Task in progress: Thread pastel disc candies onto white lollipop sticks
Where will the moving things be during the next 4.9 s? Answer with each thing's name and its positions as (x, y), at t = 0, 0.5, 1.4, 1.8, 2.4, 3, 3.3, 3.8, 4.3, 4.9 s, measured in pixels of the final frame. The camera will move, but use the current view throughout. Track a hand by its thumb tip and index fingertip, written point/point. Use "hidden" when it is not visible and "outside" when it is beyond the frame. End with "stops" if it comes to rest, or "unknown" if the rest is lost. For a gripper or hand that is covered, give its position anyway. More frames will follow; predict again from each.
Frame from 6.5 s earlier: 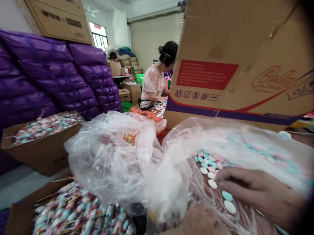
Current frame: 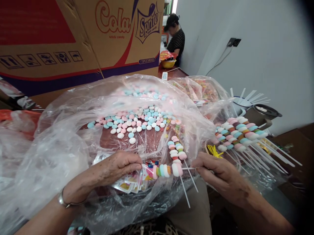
pastel candy skewer on white stick: (164, 171) (163, 174) (156, 176) (154, 180) (152, 181) (151, 179) (141, 196) (137, 191) (153, 184) (169, 177)
printed clear candy wrapper: (139, 173) (141, 175) (146, 176) (153, 181) (152, 180) (151, 179) (141, 194) (138, 190) (154, 182) (171, 174)
left hand: (142, 166)/(138, 175) (152, 183)/(152, 183) (157, 200)/(154, 185) (166, 202)/(163, 189) (164, 158)/(163, 175) (164, 150)/(159, 160) (162, 172)/(164, 174) (164, 169)/(156, 181) (169, 182)/(168, 190) (174, 173)/(168, 182)
right hand: (198, 165)/(197, 176) (195, 165)/(193, 176) (187, 167)/(184, 178) (171, 175)/(170, 181) (168, 157)/(169, 165) (159, 157)/(161, 161) (159, 170)/(156, 166) (171, 169)/(160, 160) (174, 179)/(179, 187) (219, 149)/(214, 150)

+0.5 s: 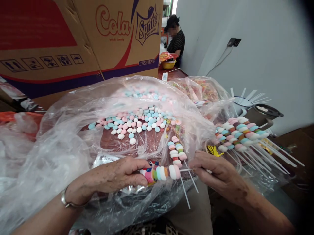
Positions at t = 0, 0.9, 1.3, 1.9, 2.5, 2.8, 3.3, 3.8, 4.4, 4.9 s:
pastel candy skewer on white stick: (162, 174) (155, 176) (153, 180) (151, 181) (151, 179) (140, 195) (137, 190) (152, 184) (168, 177) (167, 187)
printed clear candy wrapper: (141, 175) (146, 176) (152, 181) (152, 180) (151, 179) (141, 194) (137, 190) (154, 182) (170, 174) (165, 186)
left hand: (151, 183)/(152, 183) (156, 200)/(153, 185) (165, 202)/(163, 189) (163, 158)/(162, 175) (163, 150)/(158, 160) (162, 172)/(163, 174) (163, 169)/(155, 181) (168, 182)/(167, 190) (174, 174)/(167, 182) (177, 175)/(171, 183)
right hand: (195, 166)/(193, 176) (187, 168)/(184, 178) (171, 176)/(169, 181) (167, 157)/(169, 165) (158, 157)/(161, 161) (158, 170)/(155, 166) (170, 169)/(159, 160) (174, 179)/(179, 187) (219, 149)/(214, 151) (222, 145)/(216, 145)

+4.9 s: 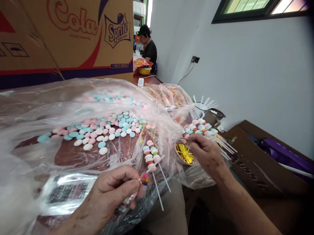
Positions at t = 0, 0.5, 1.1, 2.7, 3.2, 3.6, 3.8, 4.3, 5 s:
pastel candy skewer on white stick: (130, 198) (120, 204) (121, 196) (81, 168) hidden hidden hidden hidden hidden
printed clear candy wrapper: (132, 196) (120, 204) (121, 196) (81, 175) hidden hidden hidden hidden hidden
gold twist tie: (185, 139) (132, 170) hidden (77, 164) hidden hidden hidden hidden hidden
left hand: (144, 181)/(139, 191) (136, 171)/(132, 174) (140, 183)/(138, 186) (77, 172)/(104, 171) unknown
right hand: (186, 144)/(181, 145) (143, 172)/(138, 181) (135, 182)/(137, 182) (91, 191)/(91, 203) unknown

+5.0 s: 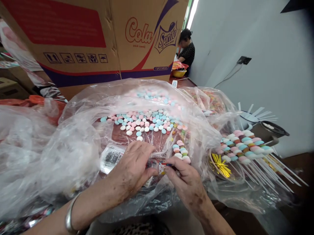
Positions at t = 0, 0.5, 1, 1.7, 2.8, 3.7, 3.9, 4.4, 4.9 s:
pastel candy skewer on white stick: (184, 151) (184, 151) (184, 151) (189, 147) (176, 176) (168, 187) (166, 188) (157, 195) (156, 196)
printed clear candy wrapper: (150, 168) (158, 179) (160, 179) (154, 169) (147, 177) (135, 202) (133, 208) (135, 212) (143, 206)
left hand: (156, 166)/(157, 157) (164, 175)/(157, 183) (164, 175)/(159, 184) (155, 167)/(151, 174) (154, 177)/(149, 180) unknown
right hand: (166, 167)/(162, 168) (178, 171)/(180, 186) (177, 169)/(178, 182) (207, 169)/(202, 168) (212, 180)/(200, 179) (196, 180)/(192, 187) (197, 179)/(193, 186) (185, 186)/(183, 195) (183, 185)/(180, 190)

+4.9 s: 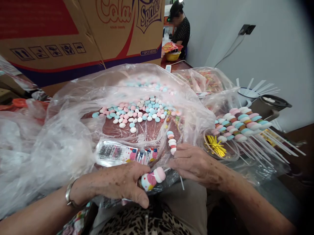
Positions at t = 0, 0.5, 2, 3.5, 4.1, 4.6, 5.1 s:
pastel candy skewer on white stick: (148, 181) (144, 179) (142, 179) (148, 177) (135, 188) (133, 184) hidden
printed clear candy wrapper: (132, 191) (135, 187) (136, 182) (148, 177) (135, 188) (133, 185) (162, 170)
left hand: (155, 210)/(144, 192) (155, 203)/(147, 187) (135, 217)/(134, 191) (163, 153)/(157, 165) (158, 167)/(163, 181) (160, 170)/(149, 183) (161, 175)/(159, 184)
right hand: (172, 168)/(170, 173) (167, 171)/(166, 176) (168, 167)/(166, 167) (154, 163)/(161, 166) (159, 166)/(156, 173) (164, 177)/(151, 163) (182, 163)/(182, 172)

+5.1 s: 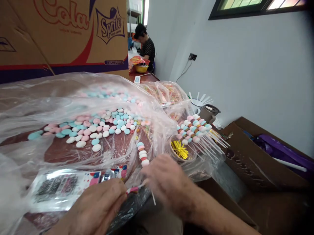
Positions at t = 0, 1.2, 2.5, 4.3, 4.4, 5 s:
printed clear candy wrapper: (129, 192) (115, 201) hidden hidden hidden hidden
printed clear candy wrapper: (64, 187) (64, 187) (64, 187) (65, 193) (66, 192) (79, 189)
left hand: (127, 200)/(124, 212) (135, 169)/(131, 178) (126, 168)/(125, 173) unknown
right hand: (148, 179)/(149, 188) (140, 167)/(136, 175) (128, 174)/(127, 174) (96, 172)/(87, 177) (97, 170)/(88, 175) (96, 167)/(92, 169)

